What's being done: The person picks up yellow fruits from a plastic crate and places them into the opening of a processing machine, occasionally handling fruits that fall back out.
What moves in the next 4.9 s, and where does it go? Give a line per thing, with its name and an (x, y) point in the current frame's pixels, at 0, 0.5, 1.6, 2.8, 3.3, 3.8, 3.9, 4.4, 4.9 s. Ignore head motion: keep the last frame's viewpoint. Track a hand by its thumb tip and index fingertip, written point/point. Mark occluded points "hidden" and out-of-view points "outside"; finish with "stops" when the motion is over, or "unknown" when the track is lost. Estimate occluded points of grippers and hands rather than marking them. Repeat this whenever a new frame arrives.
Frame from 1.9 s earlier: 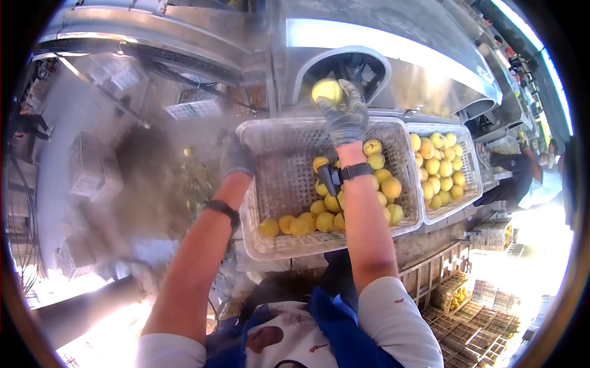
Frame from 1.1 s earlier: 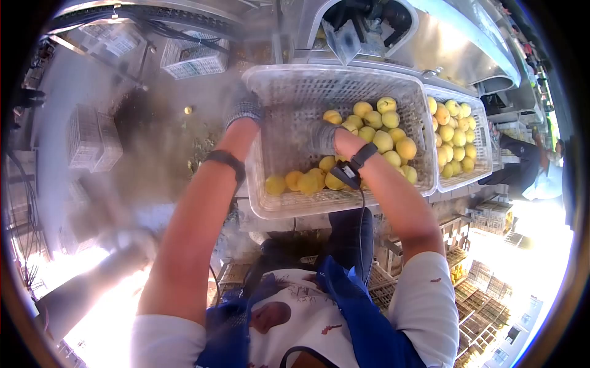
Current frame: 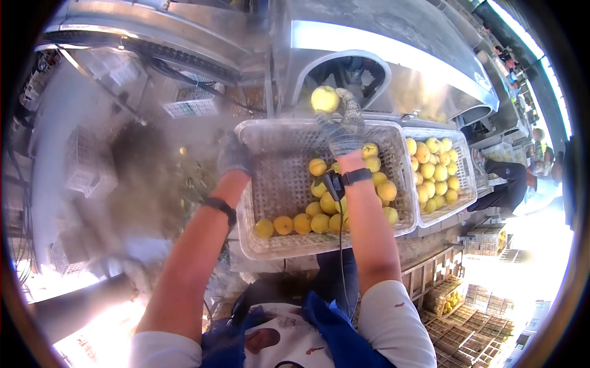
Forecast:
yellow peach with green leaf: hidden hidden hidden (339, 104) (330, 102) (328, 94) (327, 94) (332, 71) hidden
left hand: (244, 142)/(233, 132) (243, 141)/(233, 133) (242, 139)/(230, 129) (233, 148)/(222, 144) (245, 152)/(229, 141) stops
right hand: (317, 108)/(336, 88) (313, 101)/(337, 86) (332, 210)/(329, 203) (324, 110)/(344, 94) (309, 104)/(344, 90) (313, 103)/(342, 84) (314, 104)/(342, 85) (320, 73)/(346, 56) (294, 218)/(288, 214)

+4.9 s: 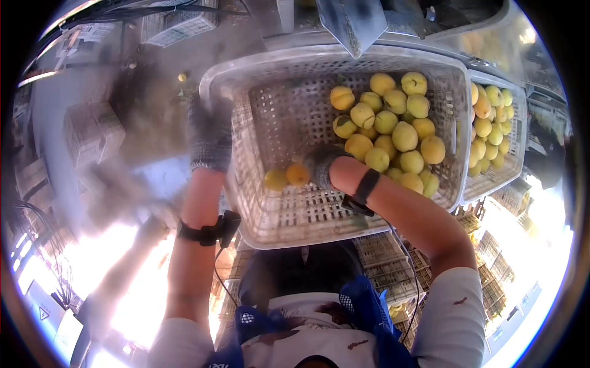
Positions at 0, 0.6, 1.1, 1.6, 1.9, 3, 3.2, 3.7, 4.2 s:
orange-yellow peach: (298, 174) (300, 149) (370, 28) outside hidden hidden hidden hidden hidden
creased yellow-green peach: (276, 179) (276, 179) (276, 179) (276, 179) (276, 179) (351, 110) (375, 34) (372, 16) outside
right hand: (311, 170)/(304, 163) (301, 166)/(297, 119) (332, 42)/(396, 16) (330, 8)/outside outside (345, 128)/(364, 81) (368, 44)/(392, 18) (354, 38)/outside (348, 22)/outside

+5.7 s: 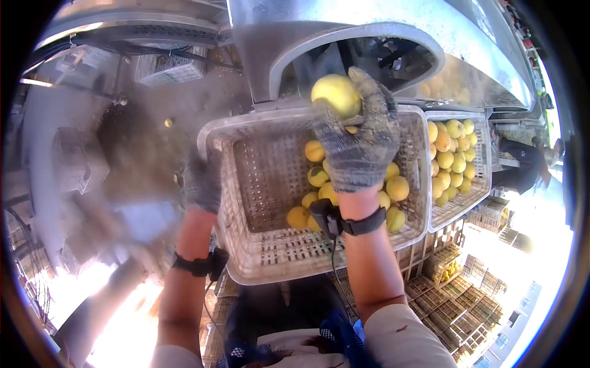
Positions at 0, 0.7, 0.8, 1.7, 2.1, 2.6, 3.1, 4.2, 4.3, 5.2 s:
golden yellow peach: hidden (263, 164) (263, 164) (263, 164) (296, 166) (334, 96) (330, 76) hidden hidden hidden
pale yellow peach: hidden hidden hidden hidden hidden hidden hidden (325, 163) (326, 165) (326, 100)
left hand: (220, 147)/(207, 131) (214, 149)/(207, 142) (217, 150)/(208, 139) (216, 149)/(205, 138) (218, 149)/(205, 137) (215, 147)/(206, 137) (217, 150)/(203, 136) (217, 145)/(198, 138) stops
right hand: (318, 102)/(356, 72) (316, 58)/(339, 33) (351, 51)/(384, 35) (269, 155)/(274, 142) (290, 189)/(317, 146) (308, 110)/(348, 82) (313, 90)/(350, 65) (321, 172)/(328, 158) (321, 177)/(330, 156) (307, 116)/(351, 87)

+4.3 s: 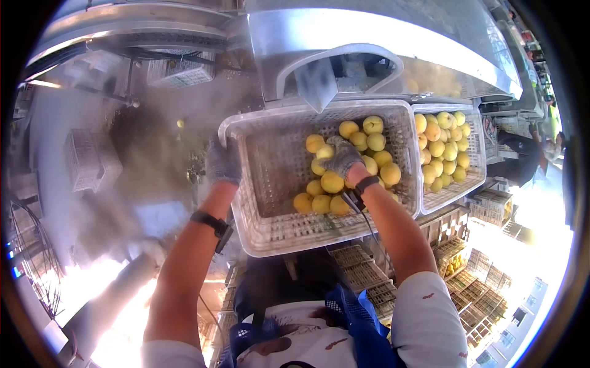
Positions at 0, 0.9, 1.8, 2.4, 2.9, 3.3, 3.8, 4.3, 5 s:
pale yellow peach: (325, 154) (318, 97) hidden hidden hidden hidden hidden hidden hidden
yellow-green peach: hidden hidden hidden (373, 140) (341, 119) (326, 101) (323, 90) (320, 81) hidden
right hand: (321, 163)/(330, 146) (304, 109)/(337, 87) (298, 55)/(359, 38) (376, 134)/(381, 127) (329, 133)/(351, 105) (312, 107)/(340, 90) (310, 98)/(340, 84) (308, 92)/(336, 76) (366, 130)/(383, 123)

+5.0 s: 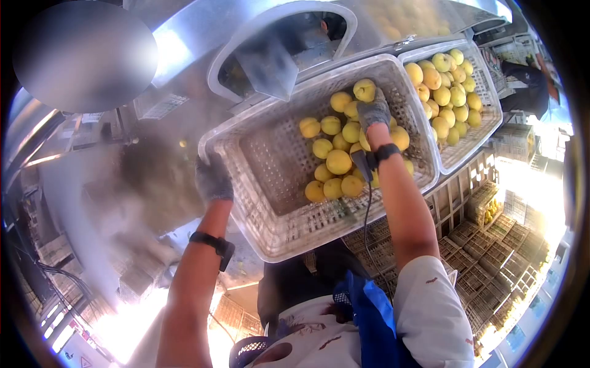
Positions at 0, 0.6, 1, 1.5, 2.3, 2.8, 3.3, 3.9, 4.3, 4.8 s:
yellow peach with dark split: (364, 90) (360, 91) (337, 101) (281, 83) hidden hidden hidden hidden hidden hidden
large yellow peach: hidden hidden hidden hidden hidden (318, 109) (320, 112) (276, 81) (272, 76) (265, 57)
right hand: (358, 97)/(374, 84) (354, 94)/(366, 74) (322, 109)/(343, 83) (262, 101)/(300, 62) (265, 100)/(290, 64) (310, 111)/(321, 101) (305, 119)/(324, 77) (262, 97)/(288, 65) (260, 95)/(289, 64) (254, 60)/(274, 37)

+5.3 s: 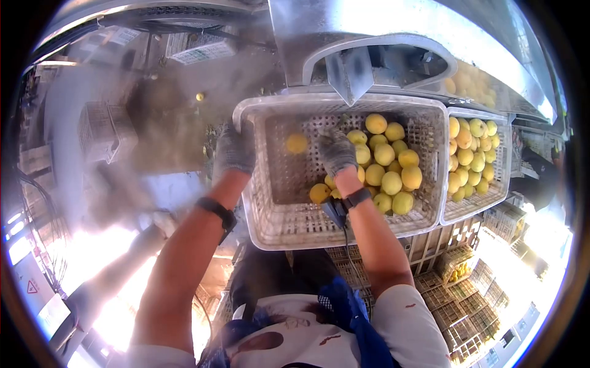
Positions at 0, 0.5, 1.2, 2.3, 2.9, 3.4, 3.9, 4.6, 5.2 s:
orange-yellow peach: (296, 144) (315, 123) (359, 79) hidden hidden hidden hidden hidden hidden
large golden peach: (411, 177) (411, 177) (411, 177) (411, 177) (409, 172) (395, 138) (357, 83) (351, 62) hidden
right hand: (320, 142)/(322, 135) (296, 138)/(298, 132) (332, 85)/(376, 61) (347, 41)/(380, 26) (401, 176)/(415, 162) (382, 149)/(411, 118) (344, 95)/(376, 71) (333, 62)/(375, 52) (382, 169)/(390, 155)

